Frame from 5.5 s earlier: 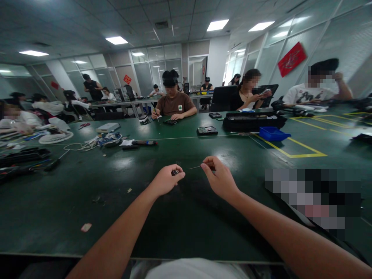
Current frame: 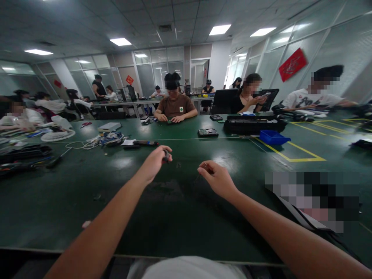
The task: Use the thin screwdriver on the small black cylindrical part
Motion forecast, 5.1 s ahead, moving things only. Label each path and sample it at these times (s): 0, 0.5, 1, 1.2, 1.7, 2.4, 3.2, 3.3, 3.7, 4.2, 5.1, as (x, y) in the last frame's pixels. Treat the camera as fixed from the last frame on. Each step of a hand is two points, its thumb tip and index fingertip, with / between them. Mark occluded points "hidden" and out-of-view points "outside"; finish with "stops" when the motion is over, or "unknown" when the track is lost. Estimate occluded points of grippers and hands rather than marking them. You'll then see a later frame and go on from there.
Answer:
thin screwdriver: hidden (202, 173) (199, 166) (198, 167) (197, 167) (197, 171) stops
small black cylindrical part: (166, 157) (180, 172) (181, 171) (180, 170) (179, 169) (180, 172) stops
left hand: (164, 154)/(169, 152) (184, 177)/(184, 172) (186, 177)/(187, 168) (185, 175)/(186, 166) (184, 174)/(185, 164) (185, 177)/(187, 167) stops
right hand: (199, 169)/(199, 169) (204, 166)/(203, 167) (203, 166)/(201, 164) (202, 166)/(201, 167) (203, 165)/(202, 168) (200, 167)/(211, 181) (200, 169)/(196, 168) (201, 171)/(196, 165) stops

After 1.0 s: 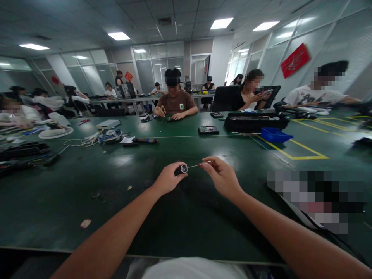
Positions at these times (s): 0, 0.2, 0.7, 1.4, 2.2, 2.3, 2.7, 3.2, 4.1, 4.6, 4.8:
thin screwdriver: (200, 164) (199, 165) (198, 165) (198, 170) stops
right hand: (204, 164)/(202, 162) (203, 164)/(203, 165) (204, 163)/(203, 166) (201, 165)/(213, 180) (201, 167)/(197, 166) (202, 169)/(197, 163) (201, 168)/(197, 165) (201, 168)/(196, 164) (201, 168)/(197, 163) (201, 168)/(197, 164) (202, 167)/(197, 168)

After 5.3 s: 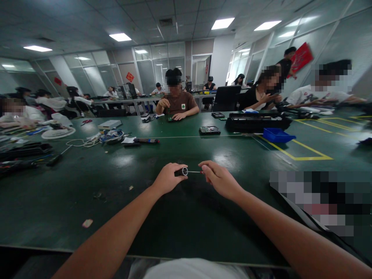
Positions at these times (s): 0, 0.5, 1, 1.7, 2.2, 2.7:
thin screwdriver: (199, 172) (200, 170) (200, 168) (203, 164) (205, 161) (205, 161)
small black cylindrical part: (181, 172) (182, 172) (182, 171) (182, 170) (190, 177) (201, 185)
left hand: (186, 177)/(188, 166) (186, 177)/(188, 167) (186, 177)/(188, 167) (187, 176)/(187, 169) (200, 180)/(196, 177) (206, 192)/(204, 186)
right hand: (203, 167)/(198, 166) (203, 169)/(200, 163) (203, 168)/(201, 164) (210, 157)/(209, 161) (214, 155)/(211, 158) (215, 155)/(211, 158)

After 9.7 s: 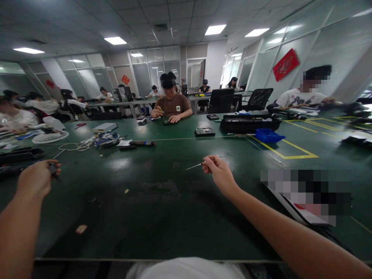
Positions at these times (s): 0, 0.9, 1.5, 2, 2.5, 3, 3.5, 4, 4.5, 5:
small black cylindrical part: hidden (175, 160) (174, 167) (176, 169) (178, 171) stops
right hand: (205, 157)/(203, 161) (205, 157)/(202, 160) (201, 162)/(197, 161) (199, 164)/(196, 163) (197, 169)/(193, 168) (198, 169)/(193, 163) (199, 166)/(195, 162) (199, 168)/(196, 164) (198, 167)/(197, 166) (198, 170)/(195, 167)

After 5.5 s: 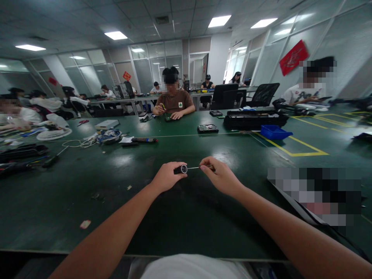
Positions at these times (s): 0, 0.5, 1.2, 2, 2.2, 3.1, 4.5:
right hand: (202, 166)/(200, 166) (203, 164)/(201, 161) (205, 163)/(200, 161) (209, 156)/(206, 159) (206, 160)/(204, 161) (205, 161)/(204, 162) (209, 158)/(207, 160)

